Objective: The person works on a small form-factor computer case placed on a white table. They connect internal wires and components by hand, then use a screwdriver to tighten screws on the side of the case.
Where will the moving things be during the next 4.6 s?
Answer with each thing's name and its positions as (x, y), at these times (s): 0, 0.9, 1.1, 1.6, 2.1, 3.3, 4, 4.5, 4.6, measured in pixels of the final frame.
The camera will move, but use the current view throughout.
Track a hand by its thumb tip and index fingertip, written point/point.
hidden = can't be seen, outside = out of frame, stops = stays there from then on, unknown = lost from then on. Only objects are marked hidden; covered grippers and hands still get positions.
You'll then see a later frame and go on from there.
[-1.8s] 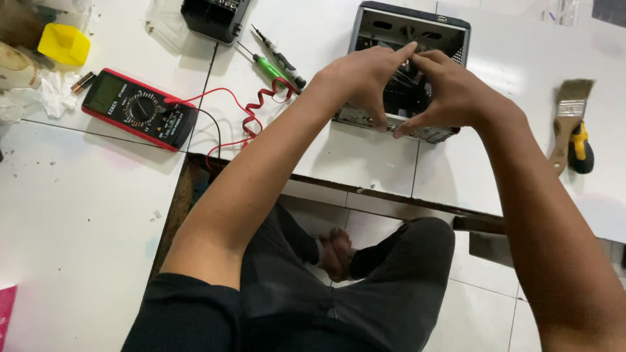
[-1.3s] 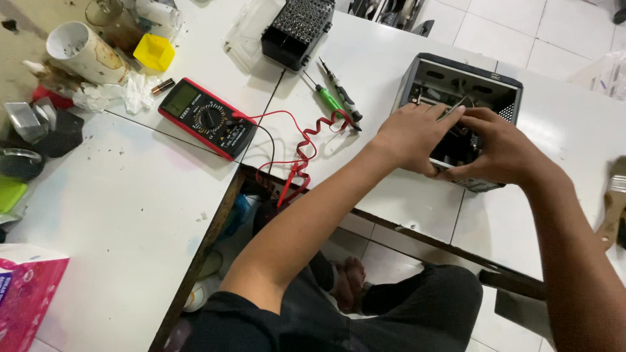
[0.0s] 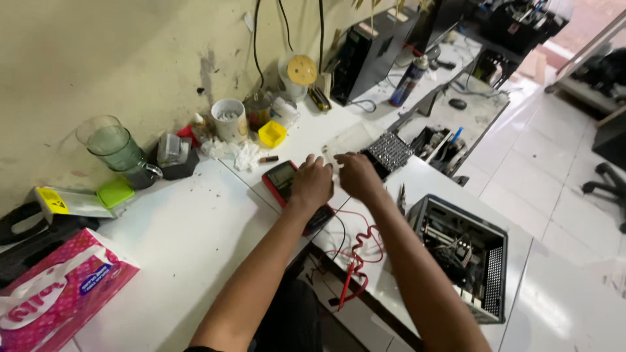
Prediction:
open black computer case: (460, 256) (460, 256) (460, 256) (460, 256) (460, 256) (460, 256) (491, 263) (499, 266) (500, 266)
left hand: (331, 182)/(328, 174) (316, 175)/(312, 178) (317, 174)/(312, 179) (322, 150)/(321, 146) (345, 147)/(344, 147) (534, 268)/(538, 252) (548, 292)/(530, 266) (553, 295)/(528, 274) (553, 295)/(527, 276)
right hand: (340, 168)/(332, 161) (324, 157)/(325, 162) (319, 163)/(324, 165) (332, 170)/(338, 168) (420, 187)/(425, 184) (574, 335)/(568, 325) outside outside outside

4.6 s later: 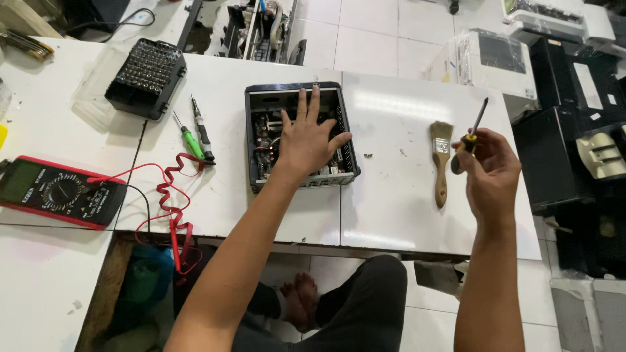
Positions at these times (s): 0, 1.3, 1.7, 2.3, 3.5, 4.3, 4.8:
yellow and black screwdriver: (469, 140) (390, 130) (374, 127) (359, 141) (361, 148) (347, 144) (346, 140)
tiny metal screw: hidden hidden (353, 128) (342, 109) (343, 112) (329, 99) (325, 96)
left hand: (350, 134)/(335, 126) (365, 143)/(368, 139) (351, 129)/(354, 122) (333, 107)/(339, 103) (341, 114)/(343, 109) (326, 103)/(329, 92) (321, 94)/(325, 93)
right hand: (460, 151)/(471, 132) (370, 131)/(371, 131) (355, 130)/(354, 130) (357, 139)/(351, 139) (357, 145)/(350, 146) (343, 135)/(334, 136) (340, 131)/(332, 130)

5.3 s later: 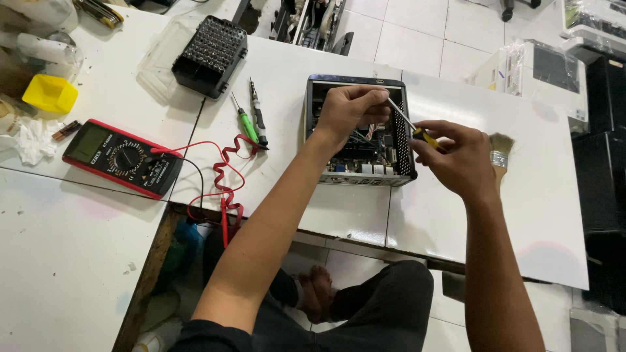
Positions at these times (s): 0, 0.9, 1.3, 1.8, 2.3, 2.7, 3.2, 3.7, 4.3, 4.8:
yellow and black screwdriver: (422, 134) (444, 155) (454, 137) (422, 141) (445, 142) (433, 149) (423, 144) stops
gray and black precision screwdriver: (258, 113) (258, 113) (258, 113) (258, 113) (258, 113) (258, 113) (256, 117) (250, 116) (447, 153) (424, 154)
tiny metal screw: (387, 96) hidden hidden hidden hidden hidden hidden hidden hidden (378, 108)
left hand: (386, 93)/(387, 92) (369, 93)/(381, 96) (371, 94)/(382, 92) (366, 93)/(375, 90) (382, 109)/(384, 105) (371, 122)/(371, 120) (376, 126)/(377, 123) (375, 124)/(375, 121) (351, 87)/(358, 81) (369, 102)/(376, 98)
right hand: (414, 147)/(415, 127) (435, 160)/(451, 148) (448, 140)/(464, 134) (435, 146)/(449, 139) (447, 152)/(458, 152) (440, 149)/(458, 138) (270, 110)/(260, 110) (268, 113)/(265, 114) (468, 151)/(449, 149) (435, 152)/(422, 143)

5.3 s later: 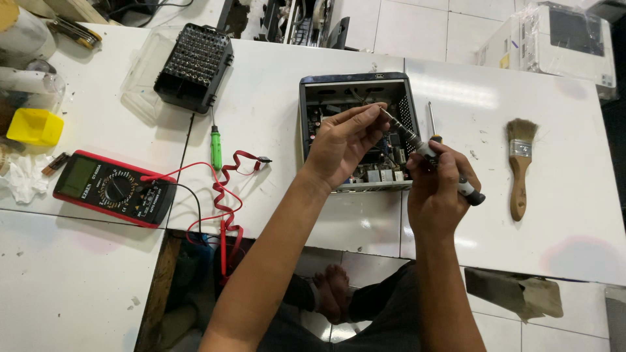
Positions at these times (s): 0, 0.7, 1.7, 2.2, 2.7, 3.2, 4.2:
gray and black precision screwdriver: (432, 156) (425, 169) (478, 139) (463, 127) (461, 129) (465, 134) (467, 156)
tiny metal screw: (380, 108) (383, 111) (422, 95) (403, 93) (400, 97) (404, 102) (393, 155)
left hand: (372, 109)/(380, 102) (376, 108)/(382, 106) (359, 131)/(363, 122) (397, 202)/(388, 183) (377, 220)/(383, 128) (365, 192)/(382, 126) (335, 164)/(372, 168)
right hand: (445, 157)/(431, 144) (420, 161)/(417, 152) (486, 134)/(487, 141) (471, 121)/(471, 129) (470, 124)/(473, 133) (474, 131)/(476, 139) (471, 146)/(469, 153)

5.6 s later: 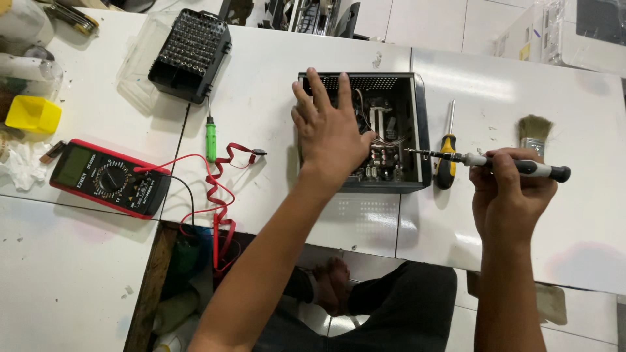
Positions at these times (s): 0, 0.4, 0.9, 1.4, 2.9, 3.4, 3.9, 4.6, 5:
open black computer case: (364, 133) (359, 132) (358, 139) (359, 139) (366, 149) (365, 152) (360, 163) (348, 176) (345, 182)
gray and black precision screwdriver: (487, 162) (489, 165) (498, 167) (506, 163) (482, 166) (489, 164) (491, 159) (509, 165) (509, 163)
tiny metal screw: (406, 150) (407, 153) (416, 153) (425, 147) (401, 154) (405, 150) (407, 143) (419, 145) (421, 145)
left hand: (373, 135)/(340, 73) (371, 154)/(322, 77) (366, 163)/(336, 71) (367, 156)/(356, 72) (379, 161)/(328, 89) (358, 186)/(357, 85) (365, 193)/(341, 89) (349, 193)/(366, 103) (338, 200)/(379, 113)
right hand: (497, 151)/(493, 161) (497, 155)/(495, 163) (507, 156)/(506, 164) (516, 151)/(514, 160) (488, 156)/(488, 163) (496, 156)/(494, 162) (499, 149)/(497, 157) (518, 154)/(516, 161) (518, 153)/(519, 161)

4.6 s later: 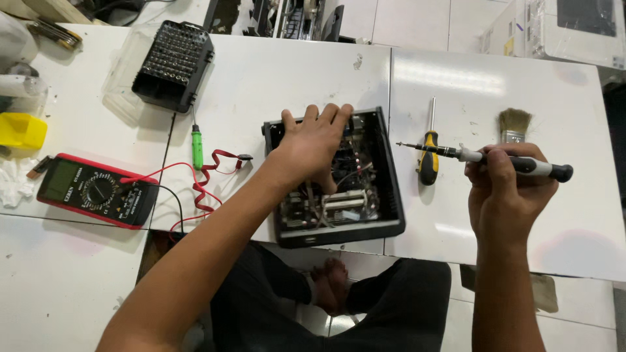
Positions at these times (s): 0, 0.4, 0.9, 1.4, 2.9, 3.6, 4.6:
gray and black precision screwdriver: (485, 158) (486, 157) (479, 158) (479, 157) (410, 140) (408, 132) (406, 129)
left hand: (335, 193)/(348, 105) (325, 201)/(361, 114) (328, 202)/(360, 118) stops
right hand: (493, 148)/(491, 155) (494, 147)/(494, 154) (487, 148)/(489, 156) (485, 145)/(486, 155) (392, 137)/(403, 135) (383, 132)/(406, 137) (402, 133)/(407, 130)

